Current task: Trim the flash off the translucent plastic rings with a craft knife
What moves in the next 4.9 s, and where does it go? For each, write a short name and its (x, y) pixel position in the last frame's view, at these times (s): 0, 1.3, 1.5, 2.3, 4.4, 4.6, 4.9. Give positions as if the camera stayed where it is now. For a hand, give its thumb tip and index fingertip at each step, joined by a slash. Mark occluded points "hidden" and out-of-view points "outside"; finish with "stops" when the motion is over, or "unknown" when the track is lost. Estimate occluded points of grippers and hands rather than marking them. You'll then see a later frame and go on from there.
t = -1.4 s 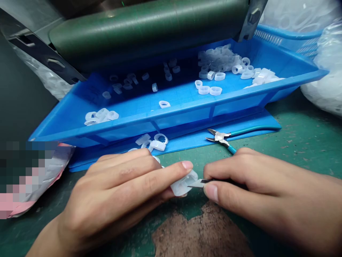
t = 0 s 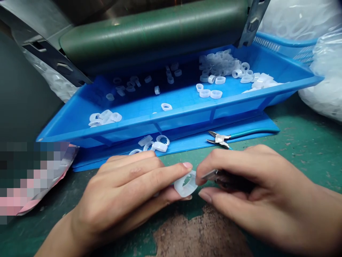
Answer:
black craft knife: (227, 178) (219, 203) (226, 189) (237, 164) (209, 191) (206, 190) (204, 192)
translucent plastic ring: (186, 184) (189, 190) (190, 188) (191, 178) (181, 184) stops
translucent plastic ring: hidden hidden (160, 197) (158, 187) (149, 192) (152, 193) (153, 191)
left hand: (177, 188)/(188, 167) (184, 190)/(193, 175) (181, 190)/(194, 173) (181, 178)/(189, 167) (192, 200)/(189, 169) (195, 198)/(192, 174) (193, 200)/(190, 176)
right hand: (207, 189)/(202, 201) (209, 197)/(198, 216) (210, 194)/(205, 209) (190, 183)/(216, 197) (207, 200)/(209, 213) (211, 198)/(207, 213) (211, 217)/(212, 219)

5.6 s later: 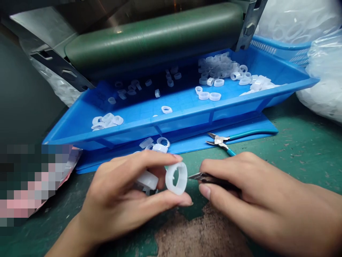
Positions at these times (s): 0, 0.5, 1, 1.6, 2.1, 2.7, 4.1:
black craft knife: (216, 181) (217, 162) (219, 161) (224, 161) (224, 159) (207, 168) (212, 181)
translucent plastic ring: (176, 178) (122, 145) (136, 162) (158, 188) (152, 196) (152, 184) (162, 192)
translucent plastic ring: (148, 181) (114, 168) (130, 172) (151, 178) (147, 186) hidden hidden
translucent plastic ring: (160, 148) (160, 148) (171, 158) (189, 176) (188, 175) (178, 165) (185, 173)
left hand: (185, 194)/(177, 161) (127, 121)/(131, 145) unknown
right hand: (186, 189)/(189, 185) (202, 165)/(208, 184) (185, 176)/(192, 174) (184, 203)/(187, 184) (180, 208)/(192, 181) (195, 173)/(216, 200) (193, 182)/(209, 210)

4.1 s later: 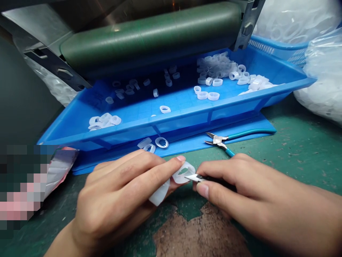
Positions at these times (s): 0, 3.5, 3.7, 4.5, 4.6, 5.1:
black craft knife: (211, 181) (212, 183) (212, 183) (227, 184) (227, 181) (228, 181)
translucent plastic ring: (160, 193) hidden (163, 201) (167, 192) (167, 193) (164, 190)
right hand: (192, 182)/(208, 210) (192, 184)/(207, 215) (194, 187)/(208, 214) (171, 191)/(167, 179) (173, 194)/(169, 183) (197, 187)/(195, 205)

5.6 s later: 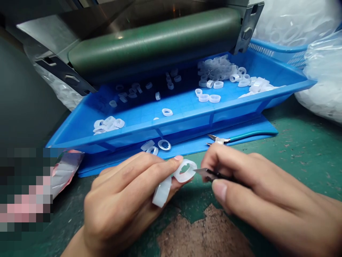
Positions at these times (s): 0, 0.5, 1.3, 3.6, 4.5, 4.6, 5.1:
black craft knife: (216, 176) (206, 190) (205, 190) (210, 130) (214, 170) (209, 172) (207, 169)
translucent plastic ring: (162, 192) (162, 205) (160, 204) hidden hidden hidden hidden
translucent plastic ring: hidden hidden hidden hidden (198, 200) (196, 206) (188, 185)
left hand: (178, 174)/(182, 166) (170, 187)/(182, 168) (174, 183)/(180, 168) unknown
right hand: (204, 188)/(201, 192) (190, 201)/(205, 217) (190, 201)/(210, 224) (184, 138)/(200, 148) (191, 224)/(214, 199) (190, 219)/(211, 205) (169, 196)/(196, 193)

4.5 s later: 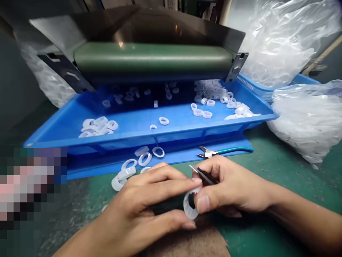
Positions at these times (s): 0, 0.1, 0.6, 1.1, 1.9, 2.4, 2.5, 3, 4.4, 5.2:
black craft knife: (206, 178) (203, 180) (200, 177) (199, 175) (200, 193) (199, 193) (198, 194) (202, 198) (198, 195) (200, 200)
translucent plastic ring: (191, 203) (190, 209) (182, 191) (169, 182) (175, 191) (174, 190) (175, 191) (175, 193) (175, 193) (176, 200)
left hand: (194, 216)/(208, 186) (197, 224)/(207, 189) (191, 206)/(193, 175) (171, 185)/(175, 174) (173, 198)/(187, 182) (170, 197)/(188, 180) (170, 197)/(188, 181) (172, 197)/(183, 187) (172, 197)/(186, 186) (172, 199)/(191, 193)
right hand: (189, 221)/(204, 203) (189, 217)/(202, 209) (166, 200)/(188, 199) (190, 181)/(178, 184) (198, 192)/(200, 209) (201, 194)/(210, 214) (200, 193)/(210, 214) (183, 204)/(191, 205) (200, 205)/(207, 224) (199, 204)/(204, 221)

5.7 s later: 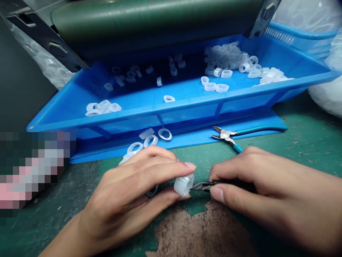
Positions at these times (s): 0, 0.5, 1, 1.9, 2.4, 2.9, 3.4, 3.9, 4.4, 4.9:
black craft knife: (214, 186) (215, 186) (228, 183) (221, 169) (222, 169) (223, 167) (225, 168) (223, 169) (224, 163) (227, 176)
translucent plastic ring: (184, 185) (184, 185) (180, 177) (191, 190) (196, 196) (195, 191) (193, 189) (200, 195) (180, 179) (174, 185)
left hand: (179, 184)/(199, 176) (179, 182)/(202, 178) (178, 175)/(189, 164) (187, 187)/(196, 189) (183, 185)/(198, 191) (189, 187)/(203, 187) (179, 180)/(197, 182) (226, 217)/(225, 194) (175, 177)/(189, 172) (186, 178)/(171, 179)
right hand: (190, 194)/(196, 185) (212, 186)/(219, 210) (180, 199)/(192, 195) (199, 198)/(206, 192) (176, 207)/(205, 190) (204, 197)/(207, 188) (181, 204)/(207, 190) (189, 202)/(207, 187) (198, 183)/(200, 186) (180, 204)/(198, 202)

